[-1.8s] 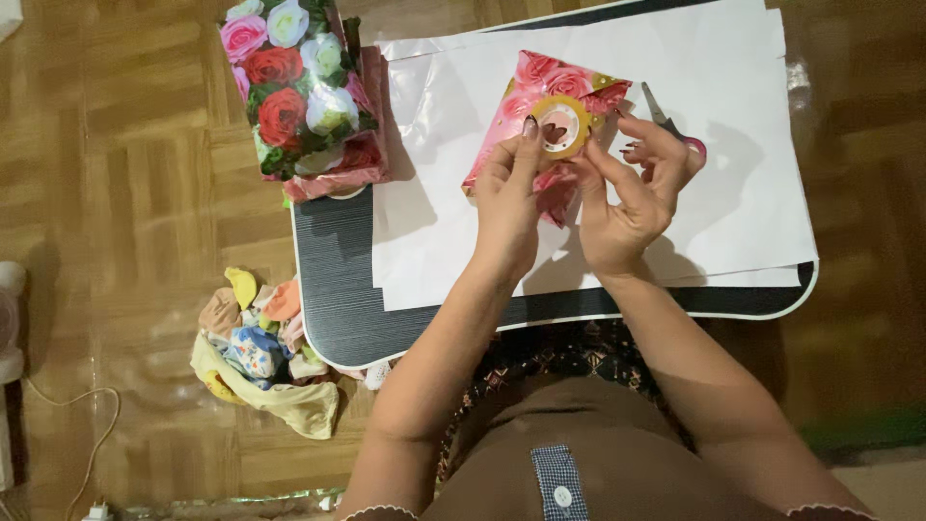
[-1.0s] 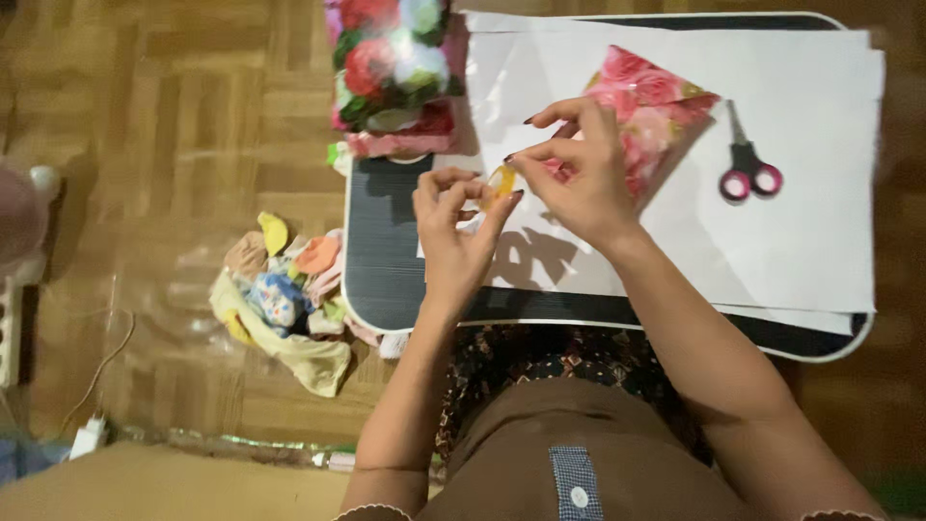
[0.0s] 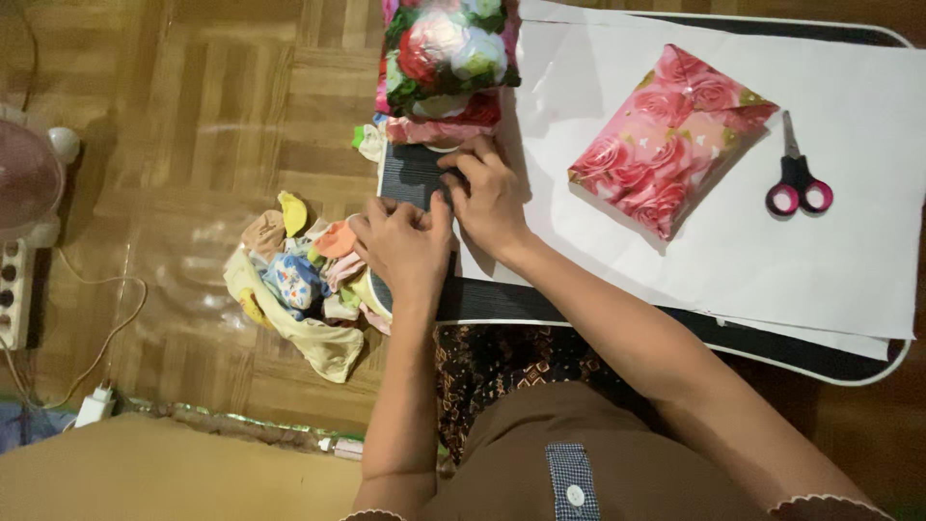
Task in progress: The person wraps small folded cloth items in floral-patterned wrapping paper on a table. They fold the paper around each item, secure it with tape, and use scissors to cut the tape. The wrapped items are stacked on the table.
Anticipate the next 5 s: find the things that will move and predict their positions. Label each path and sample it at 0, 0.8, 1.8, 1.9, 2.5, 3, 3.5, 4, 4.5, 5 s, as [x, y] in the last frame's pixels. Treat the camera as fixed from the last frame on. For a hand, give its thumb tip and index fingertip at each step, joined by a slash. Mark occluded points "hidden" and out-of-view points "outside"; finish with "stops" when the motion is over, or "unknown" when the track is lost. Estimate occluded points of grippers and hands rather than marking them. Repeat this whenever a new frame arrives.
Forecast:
pink rose-patterned parcel: [670, 140] [654, 123] [669, 142] [667, 151] [658, 158] [620, 71] outside outside [408, 2] [408, 5]
left hand: [441, 197]/[428, 229] [686, 209]/[657, 117] [597, 139]/[622, 127] [616, 139]/[622, 139] [644, 129]/[635, 107] [466, 7]/outside outside outside outside outside
right hand: [446, 180]/[442, 165] [751, 150]/[776, 133] [754, 109]/[727, 82] [731, 109]/[713, 90] [692, 134]/[692, 105] [656, 83]/[651, 50] outside outside outside [430, 0]/outside

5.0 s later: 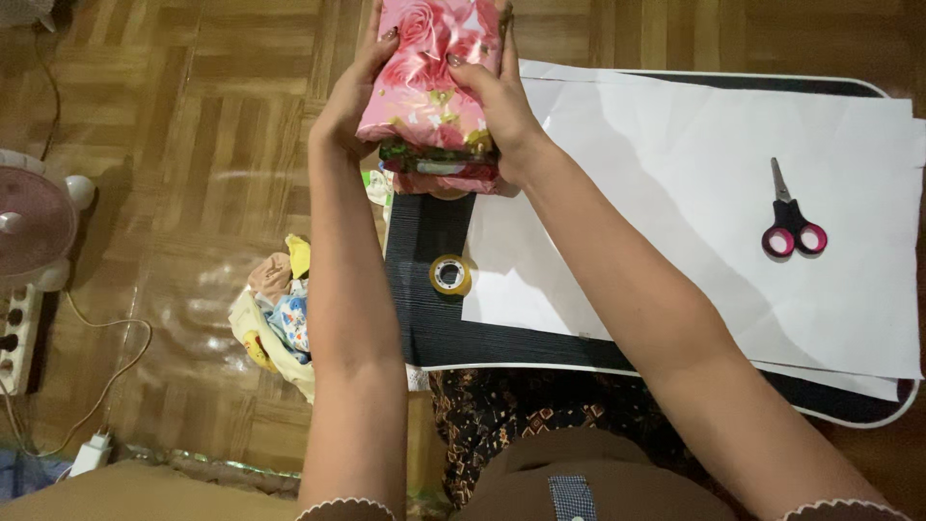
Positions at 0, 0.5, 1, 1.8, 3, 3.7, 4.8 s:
pink rose-patterned parcel: [434, 69] [430, 71] [436, 88] stops
pink folded cloth: hidden hidden hidden hidden hidden [307, 327] [306, 348]
left hand: [390, 42]/outside [383, 34]/[388, 1] [349, 23]/outside [618, 224]/[604, 166] [360, 278]/[349, 253] [313, 326]/[275, 318] [241, 321]/[238, 315]
right hand: [458, 69]/[496, 13] [467, 65]/[508, 13] [603, 192]/[658, 122] [652, 199]/[696, 153] [369, 260]/[353, 231] [318, 317]/[320, 306] [300, 353]/[300, 334]

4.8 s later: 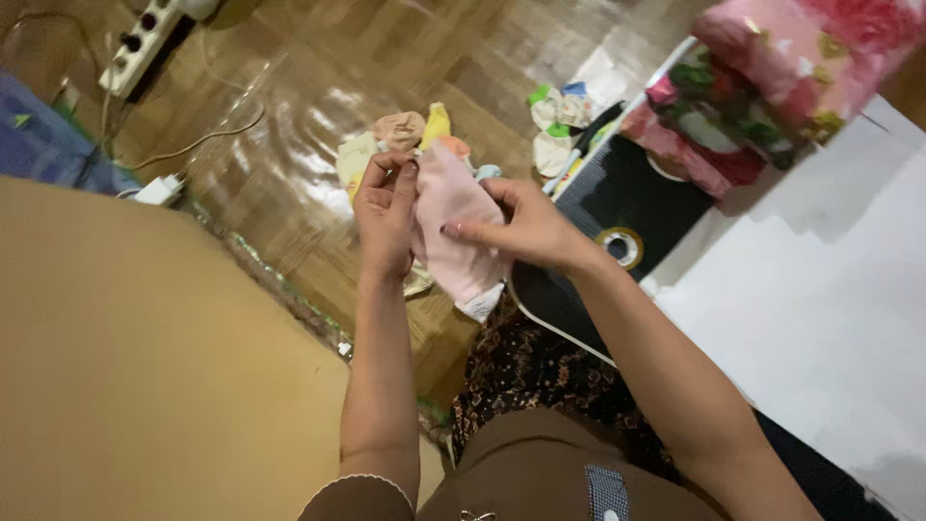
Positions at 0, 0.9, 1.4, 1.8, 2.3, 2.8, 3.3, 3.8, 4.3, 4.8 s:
pink folded cloth: [459, 227] [911, 280] [914, 277] [855, 318] stops
yellow folded cloth: [476, 248] [476, 248] [476, 248] [476, 248] [468, 258] [450, 234] [632, 234] [876, 292] [847, 278] [897, 282]
left hand: [413, 165]/[412, 158] [880, 262]/[869, 208] [861, 247]/[861, 225] [720, 227]/[720, 210] [475, 253]/[449, 229] [442, 240]/[435, 215] [615, 234]/[590, 184] [902, 314]/outside [867, 313]/outside [879, 283]/[913, 231]
right hand: [459, 230]/[457, 210] [920, 282]/outside [857, 287]/[893, 236] [730, 243]/[744, 198] [483, 245]/[466, 227] [475, 227]/[478, 188] [692, 262]/[692, 235] outside outside [904, 308]/outside

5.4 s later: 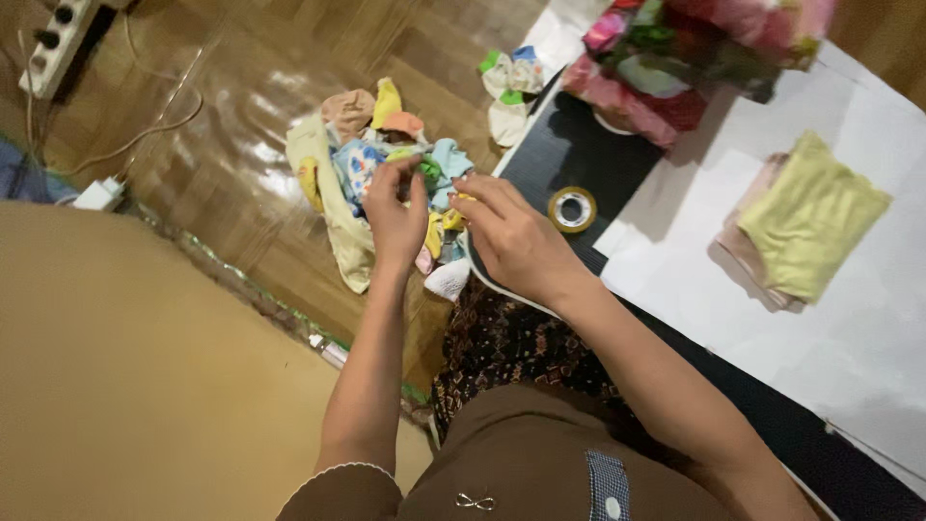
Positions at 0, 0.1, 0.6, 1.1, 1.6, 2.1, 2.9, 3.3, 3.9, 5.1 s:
light blue cloth: [449, 166] [449, 166] [451, 170] [447, 182] [629, 243] [809, 293] [860, 319] [873, 239] [862, 234] [864, 230]
cream floral wrapping sheet with white back: [810, 282] [810, 282] [810, 282] [810, 282] [810, 282] [810, 282] [810, 282] [810, 282] [810, 282] [847, 275]
left hand: [418, 176]/[418, 164] [418, 195]/[413, 180] [441, 192]/[432, 196] [396, 151]/[429, 139] [600, 139]/[670, 167] [813, 338]/[838, 246] [873, 327]/[882, 257] [864, 252]/[899, 153] [845, 192]/[896, 150] [751, 193]/[748, 164]
right hand: [476, 226]/[456, 200] [461, 227]/[441, 204] [462, 217]/[450, 200] [489, 209]/[506, 139] [720, 261]/[715, 234] [862, 341]/[871, 308] [902, 341]/outside [897, 274]/outside outside [796, 261]/[852, 213]

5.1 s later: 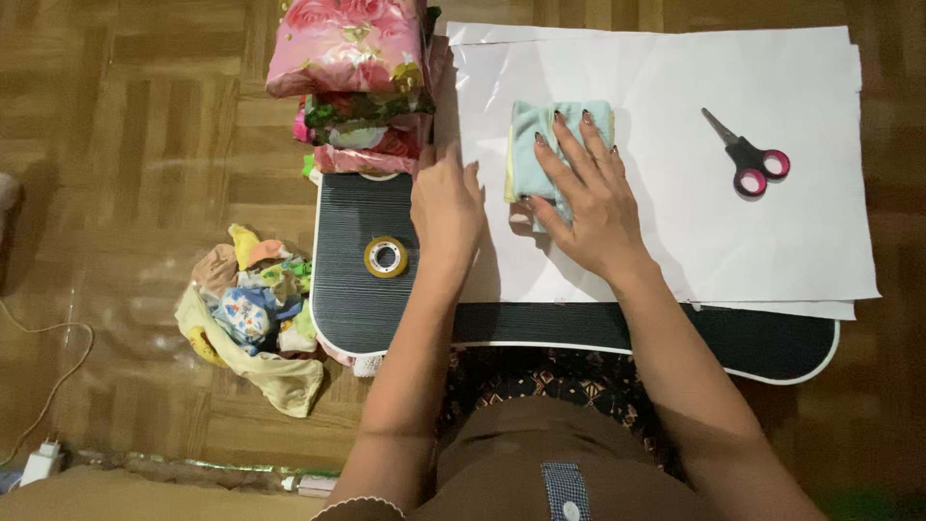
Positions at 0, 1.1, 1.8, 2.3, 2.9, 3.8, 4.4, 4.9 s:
light blue cloth: [560, 152] [573, 156] [559, 149] [571, 139] [586, 123] hidden hidden hidden
left hand: [472, 170]/[457, 152] [511, 179]/[493, 191] [459, 185]/[453, 162] [532, 192]/[528, 177] [578, 218]/[571, 182] [565, 180]/[560, 120] [595, 190]/[581, 121] [591, 193]/[584, 128]
right hand: [531, 200]/[536, 148] [548, 204]/[551, 148] [528, 221]/[509, 158] [522, 229]/[510, 166] [577, 152]/[570, 152] [585, 155]/[583, 158] [593, 156]/[592, 158] [596, 156]/[602, 152]

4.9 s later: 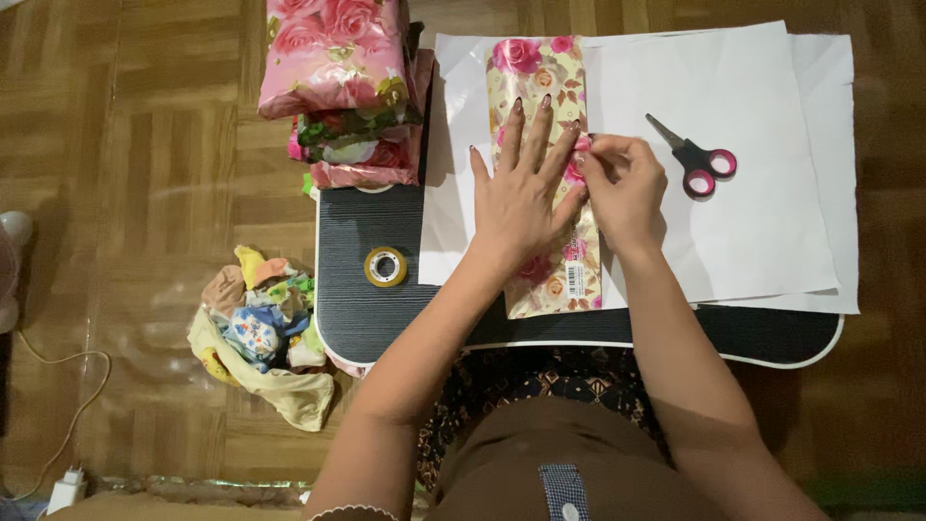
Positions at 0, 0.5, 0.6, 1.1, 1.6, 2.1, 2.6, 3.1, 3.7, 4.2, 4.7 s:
pink and black scissors: [692, 158] [663, 150] [661, 156] [512, 121] [444, 157] stops
left hand: [582, 191]/[570, 126] [581, 190]/[569, 127] [581, 188]/[568, 125] [583, 199]/[563, 161] [586, 183]/[575, 120] [565, 191]/[559, 123] [532, 162]/[508, 104] [547, 176]/[518, 124] [627, 185]/[606, 112] [645, 198]/[638, 133] [574, 112]/[577, 74]
right hand: [585, 154]/[591, 149] [663, 168]/[672, 140] [667, 174]/[668, 147] [519, 103]/[527, 58] [450, 131]/[456, 104] [539, 161]/[561, 109] [545, 161]/[571, 114] [571, 155]/[573, 113] [627, 141]/[591, 114] [650, 150]/[643, 131] [648, 149]/[643, 130]

